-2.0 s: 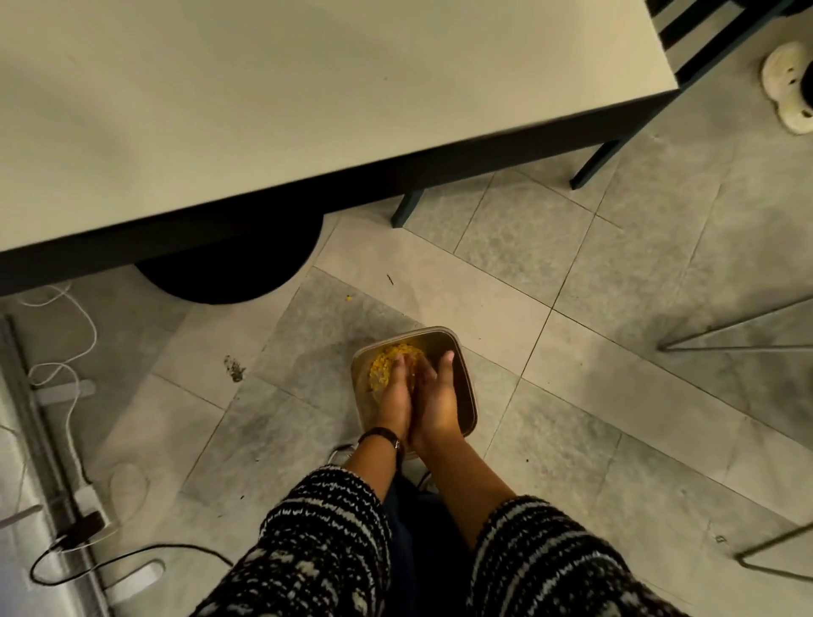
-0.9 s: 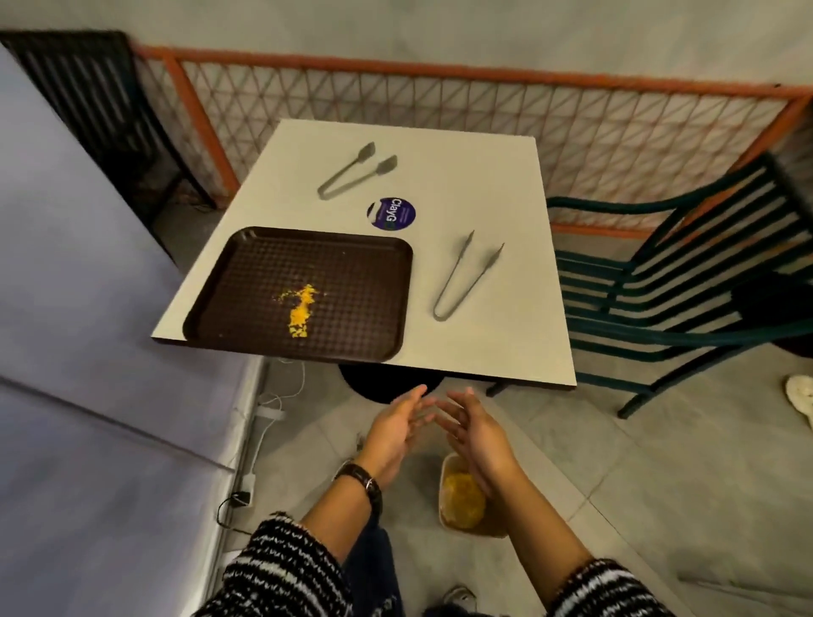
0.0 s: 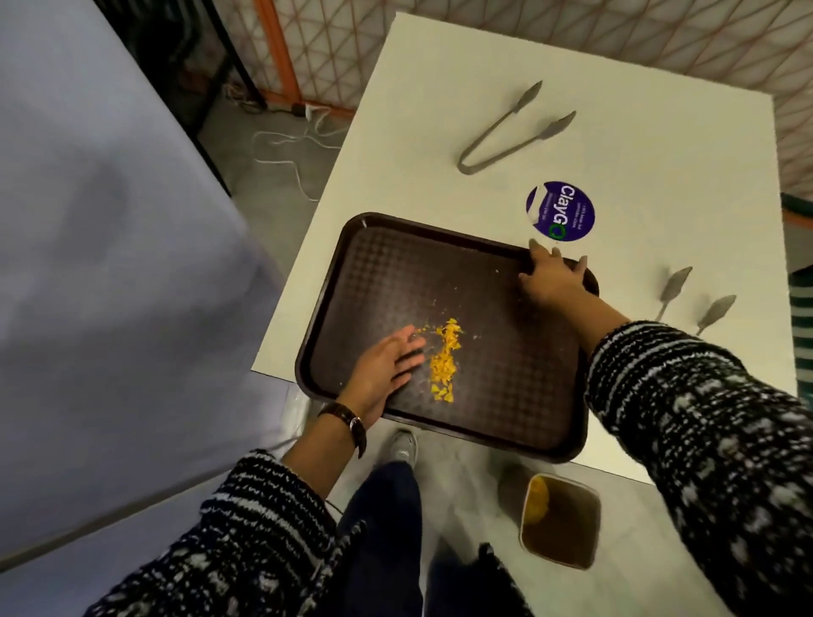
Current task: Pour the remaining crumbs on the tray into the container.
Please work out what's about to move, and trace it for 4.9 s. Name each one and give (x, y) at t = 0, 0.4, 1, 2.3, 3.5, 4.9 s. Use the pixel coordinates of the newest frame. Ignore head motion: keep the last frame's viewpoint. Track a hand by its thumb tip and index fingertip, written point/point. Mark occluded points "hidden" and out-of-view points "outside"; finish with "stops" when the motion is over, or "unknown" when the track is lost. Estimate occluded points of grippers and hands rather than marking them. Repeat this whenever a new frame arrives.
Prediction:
brown plastic tray: (447, 333) (443, 388) (483, 538) outside (591, 609) outside
left hand: (406, 339)/(417, 328) (360, 384)/(368, 355) outside outside outside/(497, 610) outside
right hand: (525, 275)/(534, 240) (569, 353)/(560, 335) (649, 599)/(637, 586) outside outside outside

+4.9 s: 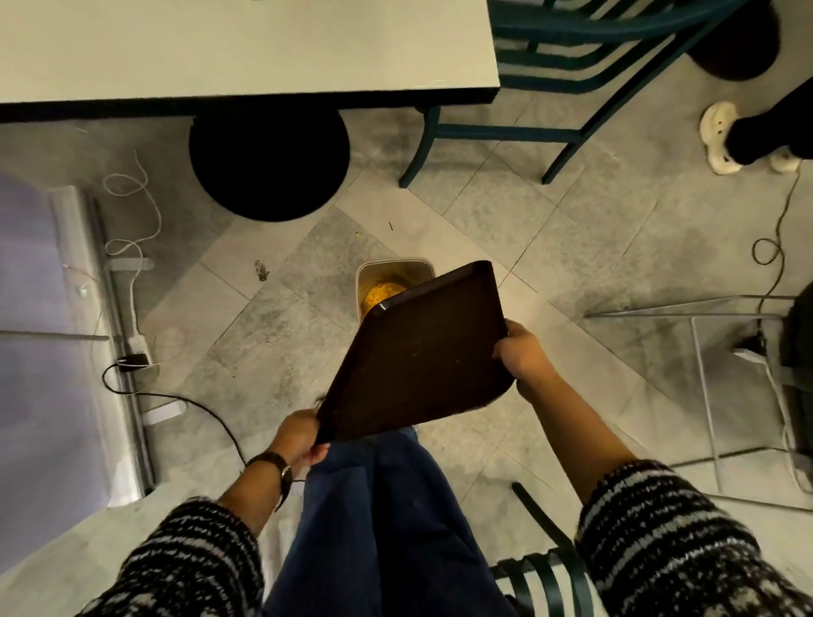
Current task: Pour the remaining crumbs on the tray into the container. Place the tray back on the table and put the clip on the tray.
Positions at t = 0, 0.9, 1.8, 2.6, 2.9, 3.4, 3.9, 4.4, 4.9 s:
brown plastic tray: (422, 359) (99, 291) outside outside outside outside outside outside outside
right hand: (501, 359)/(489, 327) (532, 395)/(436, 118) outside outside outside outside outside outside outside

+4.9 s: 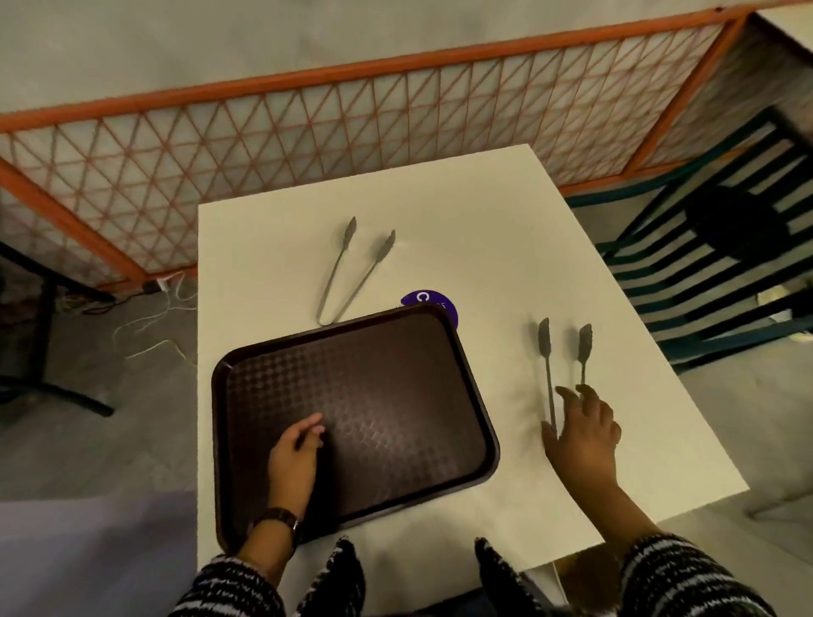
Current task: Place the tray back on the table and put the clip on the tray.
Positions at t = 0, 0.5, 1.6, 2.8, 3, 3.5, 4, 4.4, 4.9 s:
metal tongs: (565, 382) (578, 371) (455, 434) (382, 398) (385, 400) (387, 402) (387, 398) (387, 400) (388, 405)
metal tongs: (351, 274) (351, 274) (346, 262) (226, 464) (233, 457) (262, 437) (273, 429) (287, 427) (295, 427)
left hand: (318, 429)/(323, 417) (383, 417)/(391, 407) (350, 290)/(323, 264) (262, 490)/(217, 480) (271, 483)/(224, 471) (291, 466)/(242, 451) (302, 458)/(252, 443) (315, 448)/(263, 439) (326, 451)/(272, 439)
right hand: (544, 426)/(562, 396) (562, 406)/(606, 395) (481, 478)/(501, 437) (388, 443)/(402, 396) (384, 445)/(402, 398) (367, 445)/(400, 398) (371, 439)/(401, 392) (372, 435)/(408, 396) (414, 428)/(431, 404)

